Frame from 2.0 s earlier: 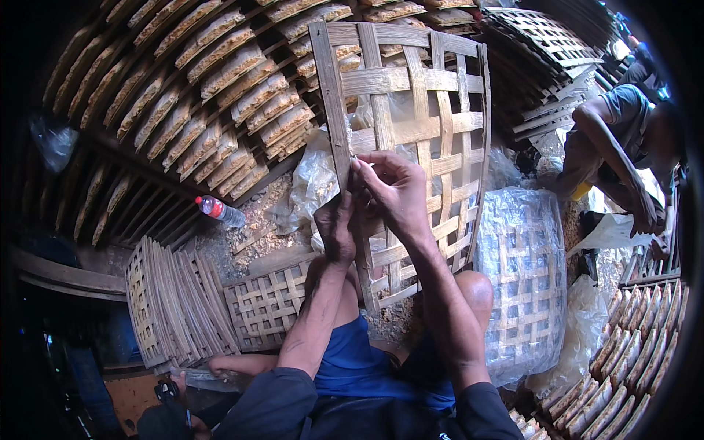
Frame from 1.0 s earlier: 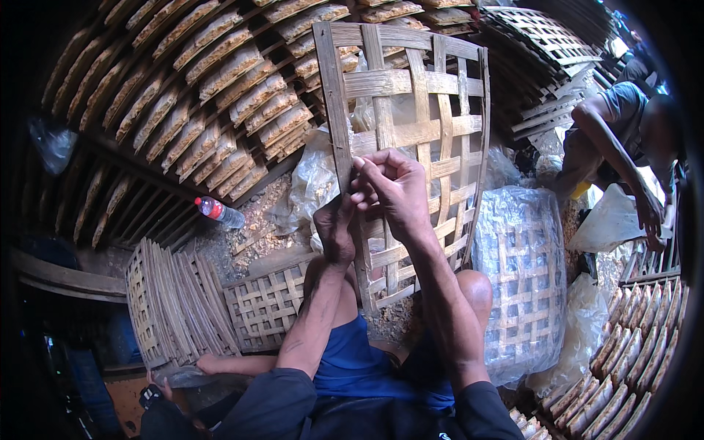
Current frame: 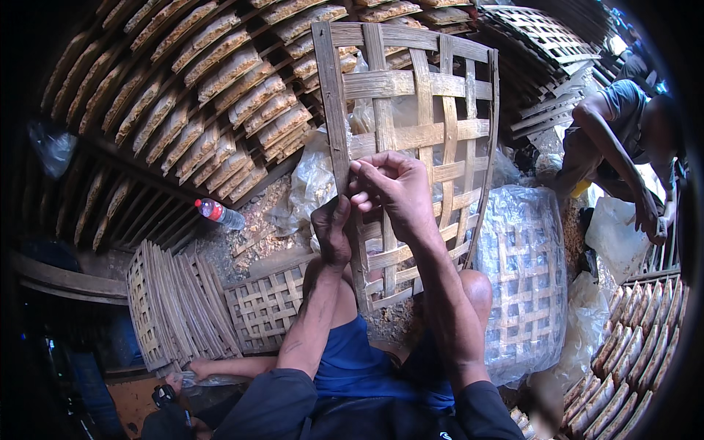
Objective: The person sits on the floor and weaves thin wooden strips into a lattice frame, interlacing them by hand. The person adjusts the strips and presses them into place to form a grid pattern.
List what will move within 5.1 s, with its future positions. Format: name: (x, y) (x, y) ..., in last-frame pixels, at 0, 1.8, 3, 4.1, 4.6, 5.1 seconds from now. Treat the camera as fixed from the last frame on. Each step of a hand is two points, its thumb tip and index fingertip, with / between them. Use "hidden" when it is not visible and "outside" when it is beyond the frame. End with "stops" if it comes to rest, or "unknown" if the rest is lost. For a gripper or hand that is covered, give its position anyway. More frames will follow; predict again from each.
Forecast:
woven bamboo lattice tray: (420, 152) (420, 160) (421, 156) (432, 164) (433, 163) (439, 165)
left hand: (340, 199)/(359, 185) (338, 203)/(357, 193) (341, 199)/(359, 190) (352, 203)/(370, 197) (353, 205)/(370, 198) (357, 205)/(375, 202)
right hand: (358, 165)/(355, 167) (356, 170)/(356, 170) (357, 166)/(357, 169) (371, 144)/(373, 133) (385, 128)/(386, 124) (381, 134)/(381, 116)

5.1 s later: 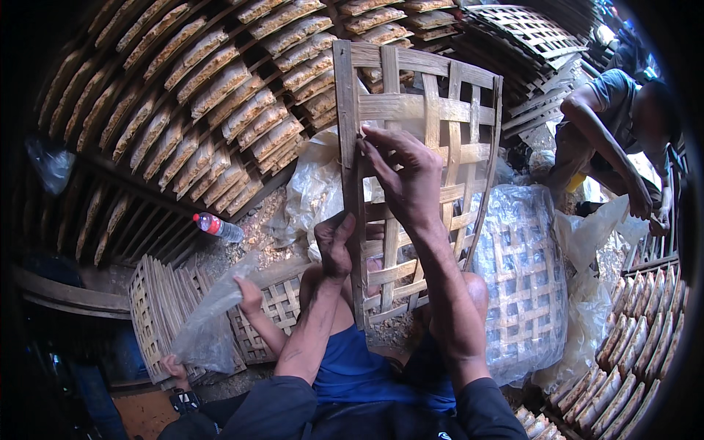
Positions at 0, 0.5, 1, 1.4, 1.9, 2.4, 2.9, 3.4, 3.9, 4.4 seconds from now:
woven bamboo lattice tray: (427, 172) (427, 173) (429, 173) (401, 162) (354, 159) (373, 164) (373, 164) stops
left hand: (348, 215)/(365, 211) (347, 215)/(368, 209) (349, 217)/(368, 213) (321, 200)/(342, 194) (269, 188)/(285, 174) (286, 188)/(314, 176) (296, 188)/(317, 182) (303, 190)/(323, 184) (309, 192)/(322, 197) (305, 195)/(323, 186)
right hand: (366, 145)/(365, 128) (377, 127)/(378, 117) (380, 123)/(380, 105) (436, 147)/(423, 137) (399, 273)/(393, 272) (342, 238)/(337, 222) (338, 237)/(339, 225) (347, 227)/(340, 212) (345, 227)/(341, 215) (364, 221)/(359, 211)

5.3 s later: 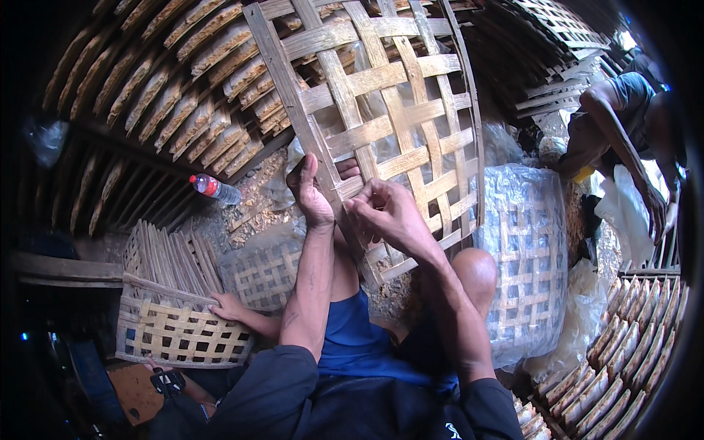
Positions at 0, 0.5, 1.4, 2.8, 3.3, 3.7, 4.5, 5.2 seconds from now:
woven bamboo lattice tray: (385, 121) (385, 122) (388, 123) (401, 125) (401, 125) (400, 126) (408, 131) (424, 129)
left hand: (300, 156)/(325, 146) (301, 156)/(326, 147) (307, 156)/(330, 148) (310, 156)/(334, 150) (314, 157)/(336, 147) (311, 158)/(330, 147) (323, 159)/(339, 153) (336, 161)/(356, 152)
right hand: (346, 196)/(358, 208) (351, 197)/(362, 215) (352, 188)/(365, 205) (355, 186)/(365, 189) (368, 174)/(375, 184) (368, 178)/(370, 170) (349, 160)/(346, 140) (363, 128)/(366, 129)

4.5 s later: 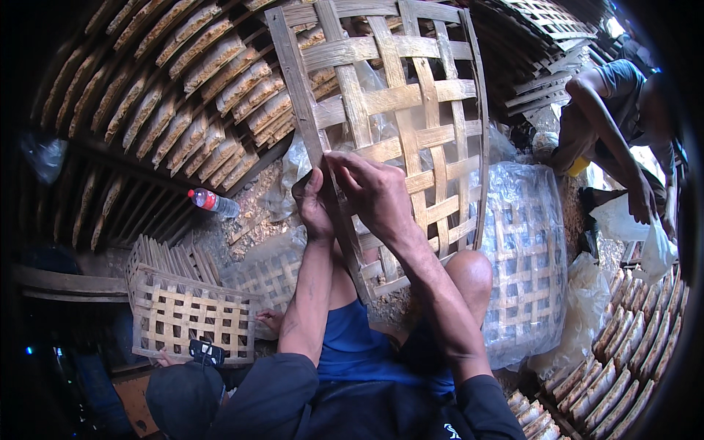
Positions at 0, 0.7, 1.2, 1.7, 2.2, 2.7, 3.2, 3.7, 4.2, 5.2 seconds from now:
woven bamboo lattice tray: (394, 137) (408, 134) (413, 136) (390, 132) (373, 136) (375, 138) (364, 151) (355, 156) (360, 154) (350, 156)
left hand: (312, 170)/(328, 163) (324, 171)/(343, 162) (330, 172)/(348, 164) (309, 166)/(332, 155) (288, 165)/(312, 152) (299, 164)/(317, 152) (306, 160)/(322, 160) (317, 157)/(334, 155) (328, 154)/(342, 153) (324, 156)/(338, 145)
right hand: (335, 170)/(331, 151) (347, 138)/(350, 138) (356, 138)/(361, 127) (376, 177)/(385, 196) (345, 210)/(346, 211) (342, 207)/(353, 210) (357, 210)/(361, 211) (343, 227)/(360, 219) (345, 226)/(361, 217) (348, 221)/(357, 225)

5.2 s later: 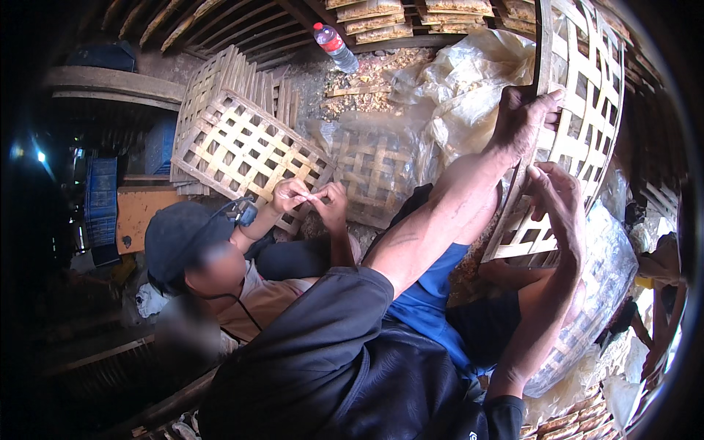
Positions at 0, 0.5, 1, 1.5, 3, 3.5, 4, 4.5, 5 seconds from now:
woven bamboo lattice tray: (572, 117) (575, 119) (570, 118) (580, 126) (580, 107) (573, 102) (556, 96) (556, 94) (551, 85)
left hand: (557, 96)/(560, 95) (558, 95)/(562, 95) (533, 80)/(535, 81) (524, 80)/(531, 72) (520, 81)/(534, 74) (520, 82)/(528, 69) (500, 64)/(499, 47) (498, 60)/(492, 42) (495, 58)/(497, 44)
right hand: (531, 168)/(527, 175) (539, 167)/(532, 176) (532, 168)/(528, 165) (528, 169)/(522, 169) (542, 159)/(553, 150) (563, 168)/(563, 168) (529, 210)/(525, 189) (527, 205)/(526, 196) (518, 192)/(525, 186)

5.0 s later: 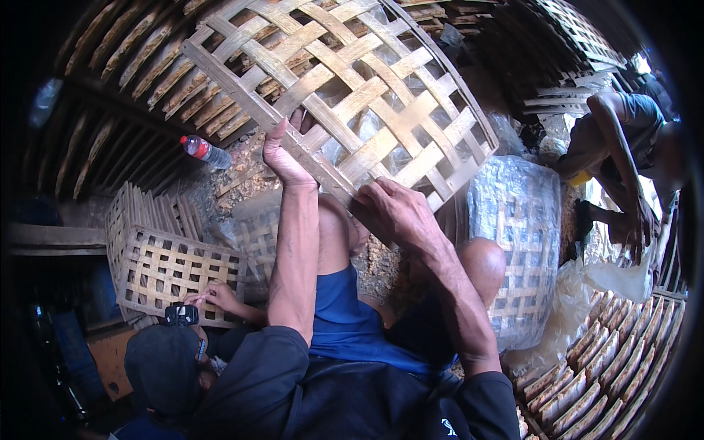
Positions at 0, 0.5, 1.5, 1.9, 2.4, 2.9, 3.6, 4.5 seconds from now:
woven bamboo lattice tray: (348, 99) (347, 98) (354, 89) (341, 92) (334, 91) (336, 95) (354, 85) (351, 89)
left hand: (280, 119)/(293, 96) (281, 121)/(296, 100) (286, 126)/(298, 105) (286, 125)/(299, 105) (276, 127)/(288, 105) (282, 124)/(289, 103) (297, 114)/(306, 90) (291, 122)/(292, 85)
right hand: (366, 207)/(369, 197) (358, 208)/(354, 193) (350, 192)/(355, 181) (376, 210)/(381, 207) (366, 222)/(357, 198) (374, 222)/(371, 193) (367, 234)/(362, 196) (381, 218)/(383, 212)

